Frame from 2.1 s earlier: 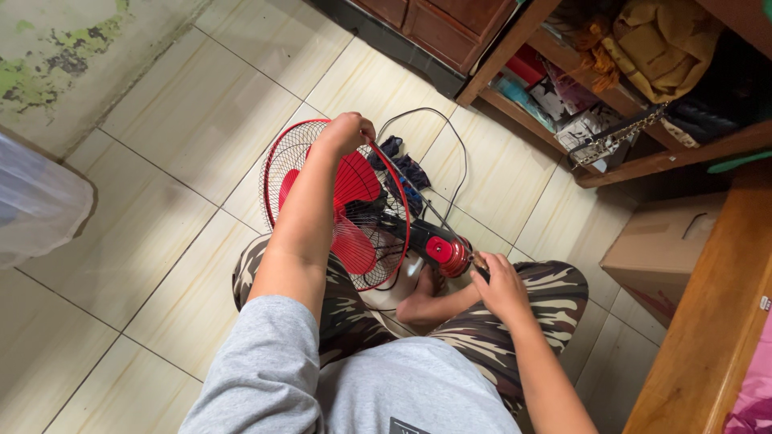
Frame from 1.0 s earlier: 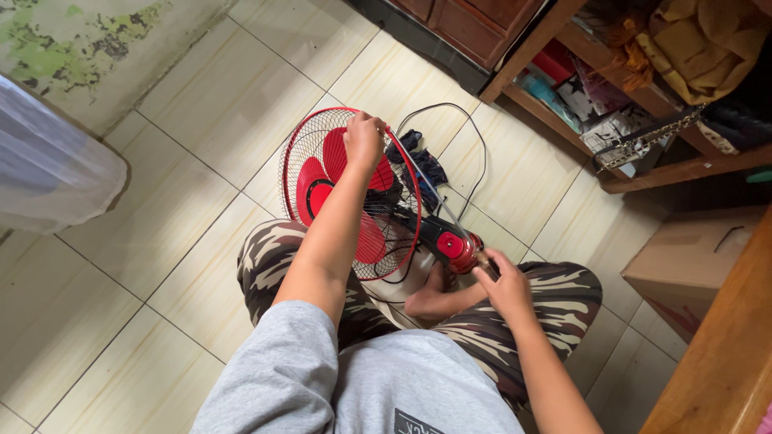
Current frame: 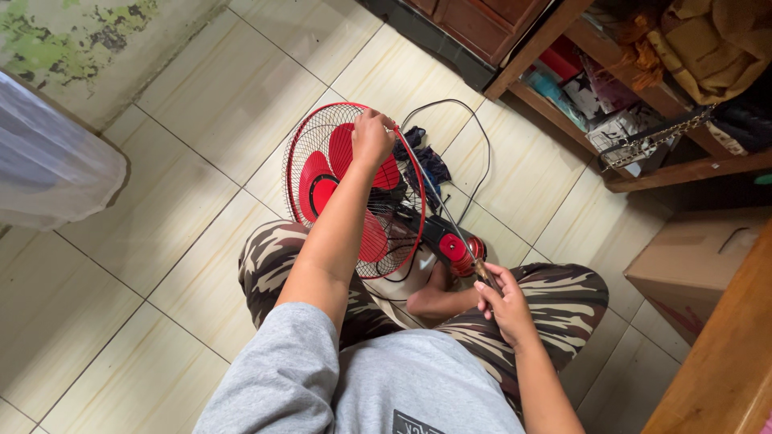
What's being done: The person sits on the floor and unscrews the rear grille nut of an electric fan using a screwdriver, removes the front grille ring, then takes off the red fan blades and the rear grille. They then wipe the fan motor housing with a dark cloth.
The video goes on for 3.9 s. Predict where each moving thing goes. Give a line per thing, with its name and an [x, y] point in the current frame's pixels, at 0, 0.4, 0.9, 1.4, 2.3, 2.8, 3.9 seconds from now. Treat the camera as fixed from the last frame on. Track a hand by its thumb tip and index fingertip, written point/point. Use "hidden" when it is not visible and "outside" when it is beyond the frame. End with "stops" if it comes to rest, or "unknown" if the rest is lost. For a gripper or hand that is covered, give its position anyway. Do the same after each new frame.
right hand: [478, 284]/[480, 266] [487, 275]/[483, 263] [480, 266]/[488, 248] [478, 284]/[483, 268] [482, 272]/[495, 252] [487, 263]/[495, 253] [488, 275]/[483, 255]

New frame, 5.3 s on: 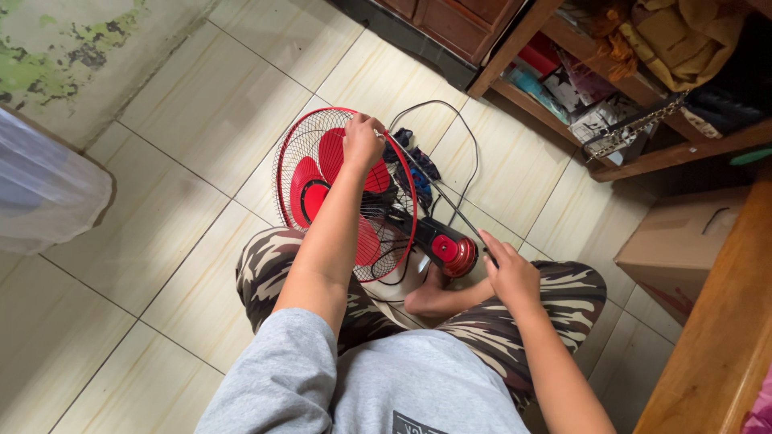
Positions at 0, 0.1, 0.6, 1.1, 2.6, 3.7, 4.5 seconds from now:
left hand: [379, 139]/[383, 132] [379, 137]/[380, 127] [409, 157]/[397, 164] [406, 153]/[398, 162] stops
right hand: [483, 259]/[480, 230] [479, 259]/[483, 231] [469, 260]/[474, 233] [493, 254]/[483, 267] [475, 249]/[490, 239] [485, 250]/[480, 255] [468, 249]/[478, 241]

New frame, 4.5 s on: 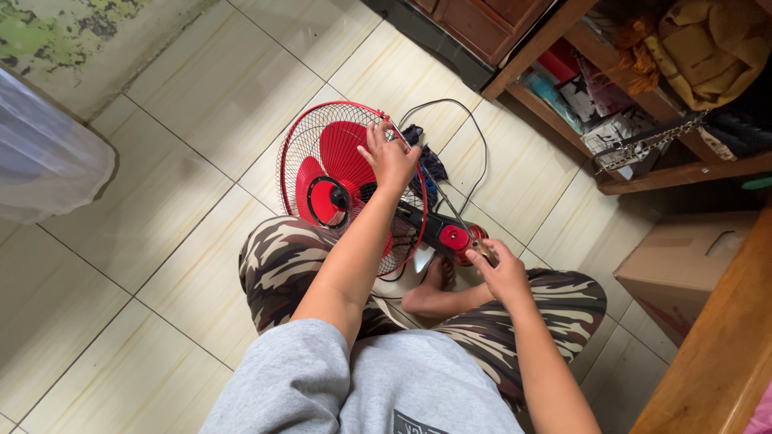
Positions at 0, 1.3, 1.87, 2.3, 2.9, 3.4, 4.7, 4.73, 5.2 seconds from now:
long screwdriver: [454, 211] [475, 207] [474, 185] [461, 198] [448, 157] stops
front wire fan grille: [328, 200] [328, 200] [325, 197] [324, 196] [324, 197] [320, 202] [256, 217] [254, 218] [165, 224]
electric fan body with rear grille: [404, 212] [404, 212] [402, 216] [398, 211] [391, 207] [390, 211] [375, 203] stops
left hand: [417, 149]/[409, 159] [414, 148]/[397, 137] [407, 187]/[393, 145] [399, 188]/[378, 145] [396, 171]/[382, 148] [398, 164]/[380, 157] [242, 163]/[217, 137] [234, 163]/[213, 138] [69, 228]/[35, 198]
right hand: [473, 252]/[483, 245] [489, 239]/[494, 229] [472, 209]/[486, 204] [463, 221]/[477, 212] [388, 136]/[394, 138] [393, 132]/[400, 124] [404, 173]/[411, 144] [404, 173]/[411, 145] [411, 171]/[414, 156]

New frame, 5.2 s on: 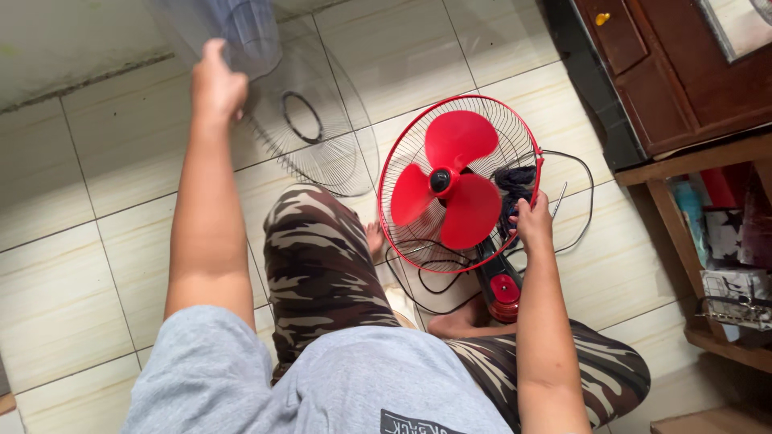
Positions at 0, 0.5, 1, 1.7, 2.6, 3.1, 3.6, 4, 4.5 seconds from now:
front wire fan grille: [303, 118] [330, 118] [335, 98] stops
red plastic grille ring: [458, 184] [462, 189] [472, 191] [486, 168] [499, 102] [508, 135] [527, 121] [500, 115] [479, 111]
electric fan body with rear grille: [468, 205] [472, 214] [480, 214] [484, 200] [480, 145] [489, 161] [507, 154] [489, 145] [471, 139]
red three-blade fan propeller: [443, 182] [447, 187] [457, 191] [471, 164] [491, 116] [505, 140] [517, 135] [497, 129] [472, 124]
left hand: [232, 81]/[222, 45] [292, 167]/[264, 157] [330, 171]/[312, 168] [406, 118]/[401, 105] [409, 165]/[397, 133] [419, 184]/[410, 152] [429, 176]/[418, 146] [415, 175]/[402, 148] [403, 175]/[385, 149]
right hand: [519, 197]/[529, 186] [530, 207]/[539, 194] [550, 211]/[553, 197] [546, 200]/[556, 186] [533, 190]/[561, 170] [538, 217]/[564, 200] [551, 212]/[585, 200] [534, 203]/[565, 183] [524, 192]/[548, 172]

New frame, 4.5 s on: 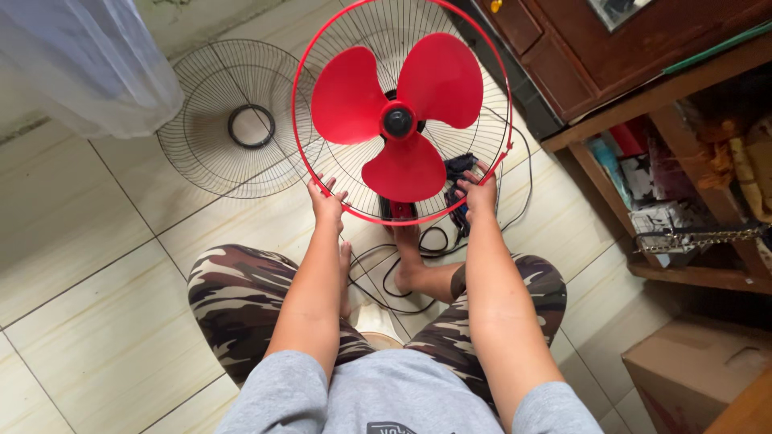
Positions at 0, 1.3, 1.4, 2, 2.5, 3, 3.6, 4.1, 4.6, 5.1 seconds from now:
red plastic grille ring: [402, 108] [409, 127] [407, 126] [354, 22] [273, 81] [223, 161] [235, 137] stops
electric fan body with rear grille: [401, 136] [434, 158] stops
red three-blade fan propeller: [398, 122] [400, 142] [400, 142] [400, 142] [400, 142] [400, 142] [400, 142] [426, 151] stops
black blade cap nut: [397, 122] [397, 122] [397, 122] [397, 122] [397, 122] [397, 122] [432, 155] stops
left hand: [344, 186]/[318, 164] [337, 207]/[329, 193] [335, 206]/[325, 189] [265, 122]/[232, 99] [221, 180]/[209, 172] [212, 222]/[203, 233] [407, 136]/[403, 112] [431, 135]/[423, 132] stops
right hand: [462, 176]/[479, 151] [502, 175]/[513, 167] [505, 177]/[518, 172] [457, 84]/[462, 61] [367, 146]/[383, 126] [418, 162]/[424, 151] [408, 153]/[437, 149] [408, 153]/[427, 138] [417, 158]/[432, 146] [428, 161]/[422, 155]

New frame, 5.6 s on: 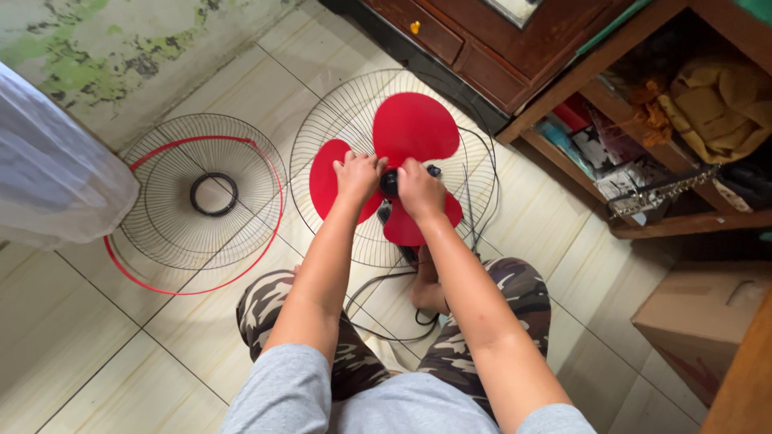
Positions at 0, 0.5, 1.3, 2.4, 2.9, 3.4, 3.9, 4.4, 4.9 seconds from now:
black blade cap nut: [391, 183] [391, 184] [390, 185] [392, 172] [327, 280] [369, 270] stops
left hand: [387, 156]/[377, 164] [385, 158]/[373, 167] [385, 159]/[374, 167] [382, 151]/[363, 142] [344, 274]/[337, 271] [332, 271]/[309, 249] [375, 214]/[377, 179] [379, 197]/[409, 163] [380, 207]/[402, 180]
right hand: [398, 167]/[400, 171] [418, 193]/[405, 190] [416, 189]/[397, 180] [388, 185]/[395, 163] [408, 166]/[405, 154] [417, 175]/[413, 165] [419, 182]/[420, 177] [397, 186]/[399, 188] [396, 182]/[401, 188]

